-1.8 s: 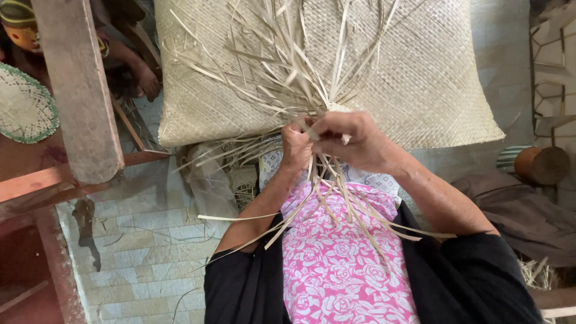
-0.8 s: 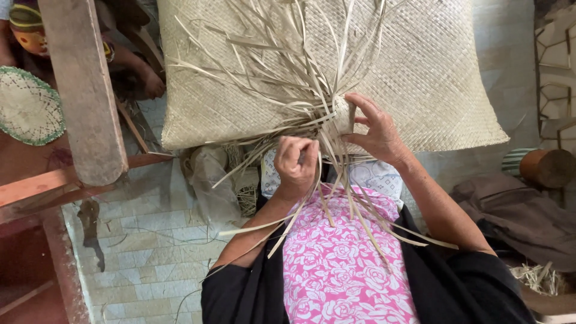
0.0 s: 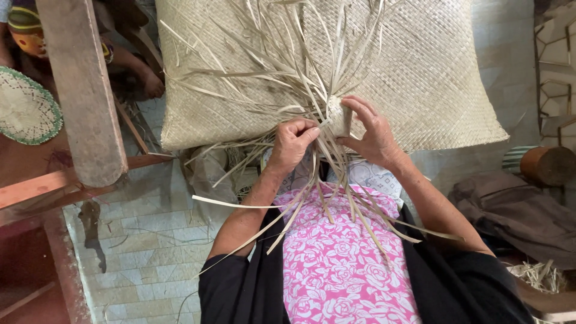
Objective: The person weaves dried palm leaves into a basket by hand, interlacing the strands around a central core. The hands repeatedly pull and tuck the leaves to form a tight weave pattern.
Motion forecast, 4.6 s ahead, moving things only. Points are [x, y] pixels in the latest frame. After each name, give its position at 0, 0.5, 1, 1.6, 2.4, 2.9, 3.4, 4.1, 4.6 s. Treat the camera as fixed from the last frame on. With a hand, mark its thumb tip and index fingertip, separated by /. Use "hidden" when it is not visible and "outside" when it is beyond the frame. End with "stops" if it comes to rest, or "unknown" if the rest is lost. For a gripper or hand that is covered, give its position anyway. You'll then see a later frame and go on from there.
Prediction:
small partly woven palm-leaf basket with loose strands: [335, 118] [332, 123] [329, 125] [329, 125] [330, 124] [331, 126] [330, 125] [333, 124] [332, 131]
left hand: [321, 129]/[321, 130] [324, 129]/[322, 131] [323, 128]/[327, 125] [326, 126]/[329, 124] [327, 132]/[325, 130] [330, 126]/[330, 132] [332, 130]/[331, 132] [334, 130]/[331, 135] [335, 138]/[326, 151]
right hand: [334, 141]/[341, 99] [331, 133]/[323, 116] [323, 125]/[325, 125] [328, 127]/[321, 131] [318, 103]/[319, 100] [332, 143]/[324, 126] [328, 132]/[328, 127] [340, 134]/[334, 135] [328, 114]/[329, 113]

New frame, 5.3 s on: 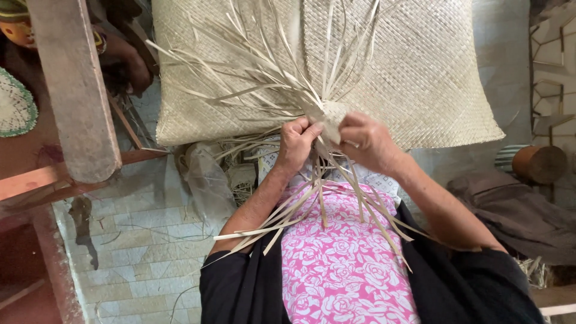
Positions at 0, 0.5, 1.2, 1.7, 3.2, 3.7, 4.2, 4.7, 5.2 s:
left hand: [328, 123]/[319, 139] [338, 136]/[332, 132] [329, 117]/[319, 113] [330, 114]/[321, 116] [317, 124]/[316, 125] [320, 130]/[320, 128] [329, 128]/[329, 125] [326, 122]/[325, 123] [315, 124]/[315, 122]
right hand: [339, 144]/[342, 146] [337, 157]/[338, 109] [334, 128]/[330, 107] [325, 120]/[327, 112] [337, 136]/[343, 96] [337, 135]/[342, 99] [332, 125]/[322, 117] [318, 119]/[322, 118] [312, 124]/[313, 120]

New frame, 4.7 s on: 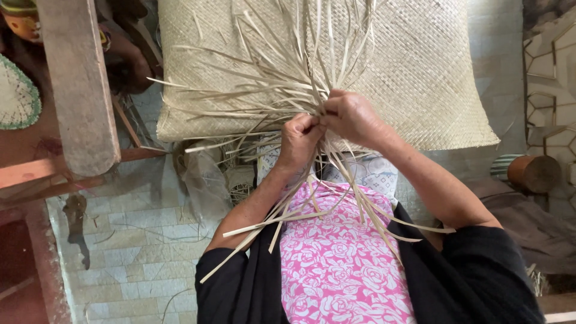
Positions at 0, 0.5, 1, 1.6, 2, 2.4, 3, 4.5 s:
small partly woven palm-leaf basket with loose strands: [330, 121] [322, 129] [319, 133] [324, 128] [330, 129] stops
left hand: [329, 128]/[328, 129] [318, 130]/[318, 127] [313, 128]/[316, 127] [323, 130]/[319, 127] [327, 133]/[323, 136] [324, 135]/[324, 140] [325, 132]/[328, 131] [327, 138]/[321, 149]
right hand: [322, 125]/[325, 124] [315, 130]/[316, 126] [315, 133]/[315, 132] [313, 120]/[315, 120] [335, 130]/[330, 114] [337, 148]/[330, 130] [330, 145]/[331, 141] [324, 129]/[323, 125]

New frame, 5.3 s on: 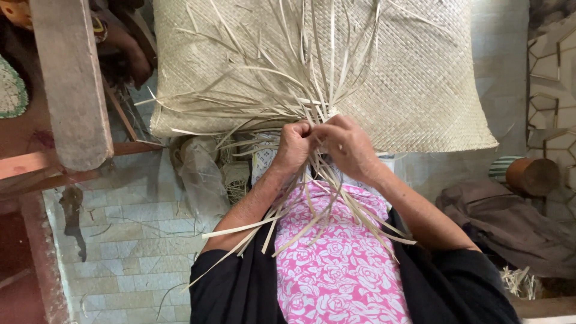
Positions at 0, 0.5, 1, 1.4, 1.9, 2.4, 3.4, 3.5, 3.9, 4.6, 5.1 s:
small partly woven palm-leaf basket with loose strands: [329, 124] [339, 127] [343, 113] [339, 106] [336, 103] [337, 101] [338, 101] [339, 100] [342, 103] [339, 106] [338, 105]
left hand: [331, 129]/[323, 139] [329, 132]/[320, 140] [338, 128]/[333, 121] [332, 116]/[322, 115] [336, 113]/[325, 125] [326, 112]/[324, 124] [317, 109]/[314, 128] [308, 108]/[312, 120] [314, 124]/[308, 124] [319, 123]/[317, 127] [323, 124]/[320, 130]
right hand: [329, 140]/[314, 137] [341, 138]/[345, 106] [336, 137]/[360, 82] [345, 115]/[345, 96] [327, 121]/[330, 114] [312, 140]/[319, 139] [336, 123]/[343, 79] [335, 123]/[343, 79] [337, 128]/[347, 85] [336, 117]/[359, 78] [327, 136]/[320, 133]

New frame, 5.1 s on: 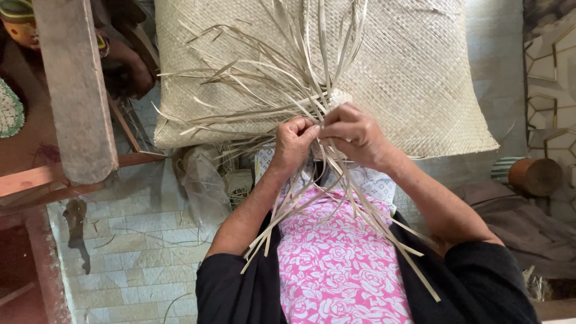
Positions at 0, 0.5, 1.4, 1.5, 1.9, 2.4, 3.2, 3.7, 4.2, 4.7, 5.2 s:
left hand: [321, 128]/[319, 134] [326, 127]/[323, 130] [323, 118]/[328, 120] [320, 121]/[325, 124] [326, 119]/[328, 119] [328, 131]/[326, 132] [326, 122]/[324, 133] [336, 130]/[328, 135] [335, 127]/[331, 135] [331, 124]/[327, 135] [325, 123]/[322, 134]
right hand: [325, 140]/[318, 137] [317, 123]/[316, 121] [320, 116]/[317, 115] [322, 127]/[319, 125] [323, 125]/[324, 122] [330, 111]/[326, 100] [336, 137]/[329, 134] [322, 118]/[327, 117] [333, 119]/[332, 115] [328, 121]/[329, 114] [335, 145]/[337, 142]

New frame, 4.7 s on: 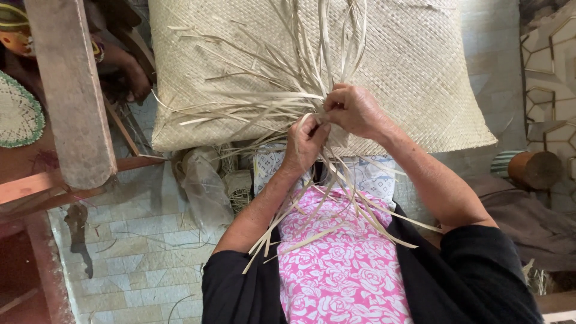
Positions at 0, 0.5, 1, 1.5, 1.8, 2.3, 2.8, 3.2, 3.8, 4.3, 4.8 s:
small partly woven palm-leaf basket with loose strands: [333, 119] [336, 115] [337, 116] [336, 117] [335, 112] [333, 112] [330, 109] [332, 105] stops
left hand: [328, 123]/[324, 134] [322, 122]/[320, 134] [331, 125]/[325, 130] [302, 97]/[298, 99] [331, 121]/[323, 126] [326, 119]/[319, 121] [325, 123]/[320, 123] [316, 114]/[315, 123] [323, 111]/[319, 116] [241, 75]/[233, 77] [282, 189]/[278, 189]
right hand: [325, 120]/[326, 113] [333, 144]/[334, 141] [329, 136]/[345, 96] [331, 139]/[344, 99] [330, 134]/[349, 89] [327, 131]/[345, 90] [322, 125]/[319, 116] [312, 129]/[316, 131] [319, 135]/[331, 151] [315, 134]/[324, 150] [312, 131]/[323, 150]

